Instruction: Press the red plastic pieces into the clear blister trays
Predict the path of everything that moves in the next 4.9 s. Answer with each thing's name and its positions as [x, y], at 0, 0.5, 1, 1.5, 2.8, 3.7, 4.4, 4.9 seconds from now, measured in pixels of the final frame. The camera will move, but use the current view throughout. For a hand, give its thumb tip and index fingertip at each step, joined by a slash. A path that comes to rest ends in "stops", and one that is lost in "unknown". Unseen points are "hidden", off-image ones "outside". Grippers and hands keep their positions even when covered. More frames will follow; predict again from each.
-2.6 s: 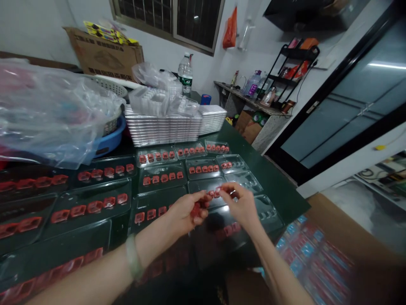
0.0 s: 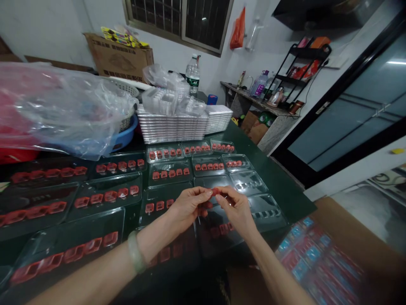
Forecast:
small red plastic piece: [215, 192] [216, 196] [231, 183] [246, 161] [243, 165] [240, 161] stops
small red plastic piece: hidden hidden hidden [152, 238] [144, 248] [191, 218] [247, 160] [246, 160]
left hand: [213, 193]/[213, 194] [215, 197]/[211, 200] [215, 188]/[220, 190] [179, 181]/[178, 179] [146, 251]/[145, 254] [193, 220]/[193, 213] [184, 198]/[184, 200] [176, 197]/[178, 202]
right hand: [219, 196]/[214, 191] [218, 201]/[215, 189] [236, 185]/[232, 181] [246, 161]/[244, 161] [242, 165]/[244, 160] [191, 227]/[180, 225] [246, 158]/[246, 158] [246, 160]/[244, 161]

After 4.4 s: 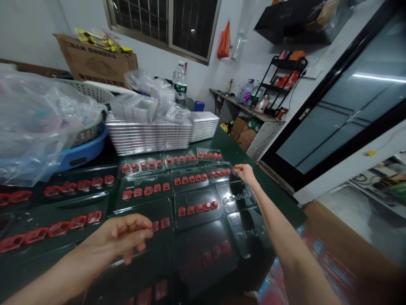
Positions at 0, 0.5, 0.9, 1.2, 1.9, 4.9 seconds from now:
left hand: [153, 230]/[156, 230] [145, 229]/[149, 232] [143, 232]/[148, 234] [148, 232]/[150, 236] [132, 235]/[138, 240] unknown
right hand: [234, 168]/[235, 167] [235, 170]/[232, 170] [234, 170]/[232, 171] [233, 173]/[233, 173] [227, 171]/[229, 170] outside

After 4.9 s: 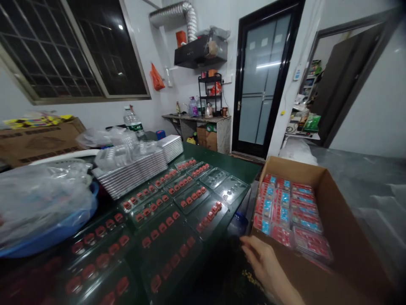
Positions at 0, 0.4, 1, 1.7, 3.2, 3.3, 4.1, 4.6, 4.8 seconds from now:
handful of red plastic pieces: hidden hidden [179, 251] [179, 252] [186, 242] [187, 243] [180, 242] stops
small red plastic piece: hidden hidden hidden hidden [191, 220] [196, 214] [212, 181] [209, 183] [209, 184]
right hand: [246, 247]/[239, 242] [227, 239]/[221, 232] [186, 230]/[184, 228] [187, 230]/[185, 234] [195, 222]/[191, 217] [200, 214]/[198, 209] [211, 181]/[210, 182] [209, 183]/[208, 184] [209, 183]/[207, 185]

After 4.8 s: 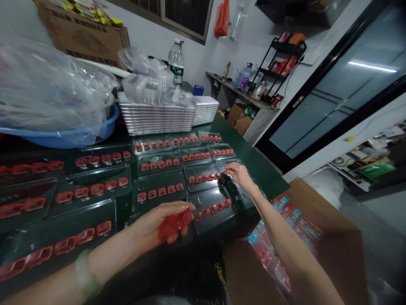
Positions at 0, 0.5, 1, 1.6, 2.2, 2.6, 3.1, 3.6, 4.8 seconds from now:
handful of red plastic pieces: [175, 224] [176, 218] [184, 211] [190, 212] [189, 210] [188, 213] [182, 214] [184, 214] [195, 214]
small red plastic piece: hidden hidden hidden [202, 210] [228, 185] [239, 171] [233, 168] [230, 171] [231, 172]
left hand: [187, 207]/[195, 207] [185, 197]/[195, 199] [190, 194]/[201, 195] [196, 197]/[201, 202] [199, 194]/[204, 199] [199, 196]/[204, 201] [194, 195]/[199, 200] [194, 196]/[200, 201] [205, 199]/[211, 208]
right hand: [227, 170]/[224, 171] [226, 173]/[223, 174] [204, 201]/[199, 193] [209, 214]/[199, 210] [229, 191]/[228, 186] [239, 174]/[237, 171] [233, 169]/[231, 169] [232, 172]/[228, 173] [213, 200]/[210, 197]

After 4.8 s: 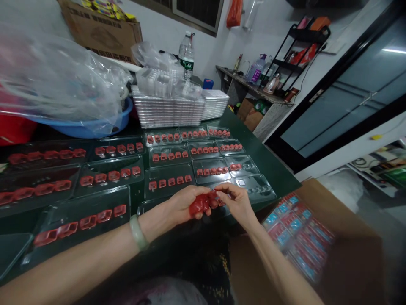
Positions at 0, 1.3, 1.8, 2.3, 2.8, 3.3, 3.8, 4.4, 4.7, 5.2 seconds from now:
handful of red plastic pieces: [202, 204] [201, 205] [201, 204] [206, 205] [210, 199] [201, 195] [202, 195] [202, 202] [203, 206] [203, 207]
small red plastic piece: [215, 195] [216, 197] [217, 197] [220, 199] [229, 192] [244, 165] stops
left hand: [212, 190]/[218, 199] [217, 194]/[215, 201] [216, 194]/[214, 198] [221, 194]/[216, 196] [222, 186]/[223, 190] [210, 182]/[214, 185] [211, 177]/[216, 184] [215, 185]/[218, 191] [219, 187]/[216, 196] [218, 194]/[222, 196]
right hand: [219, 192]/[216, 189] [219, 194]/[221, 196] [221, 196]/[226, 194] [224, 201]/[221, 198] [233, 193]/[231, 189] [245, 164]/[245, 163] [243, 166]/[244, 166] [216, 196]/[211, 186] [220, 195]/[216, 199] [223, 194]/[221, 200]

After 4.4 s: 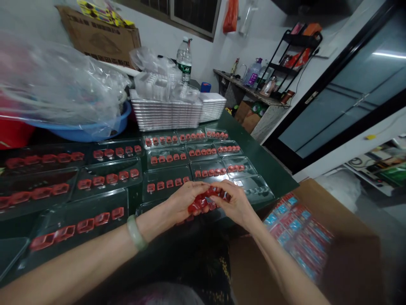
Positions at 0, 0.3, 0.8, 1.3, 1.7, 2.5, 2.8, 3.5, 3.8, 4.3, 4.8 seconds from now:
handful of red plastic pieces: [200, 203] [201, 207] [201, 208] [205, 209] [214, 207] [205, 195] [203, 192] [207, 202] [202, 203] [204, 205] [207, 206]
small red plastic piece: [211, 191] [215, 193] [217, 194] [219, 197] [237, 192] [246, 166] stops
small red plastic piece: hidden hidden hidden hidden hidden hidden hidden [209, 189] [217, 186] [214, 192] [219, 197]
left hand: [212, 186]/[215, 191] [217, 188]/[214, 197] [216, 195]/[220, 196] [222, 198]/[221, 201] [231, 192]/[230, 201] [216, 180]/[219, 188] [210, 178]/[217, 179] [210, 172]/[222, 192] [219, 183]/[215, 192] [213, 194]/[216, 199] [224, 197]/[220, 203]
right hand: [213, 197]/[209, 187] [217, 196]/[214, 200] [221, 195]/[219, 201] [224, 202]/[221, 193] [243, 191]/[240, 185] [246, 165]/[244, 165] [245, 166]/[245, 168] [212, 192]/[207, 189] [220, 186]/[215, 186] [217, 193]/[212, 194] [223, 200]/[220, 194]

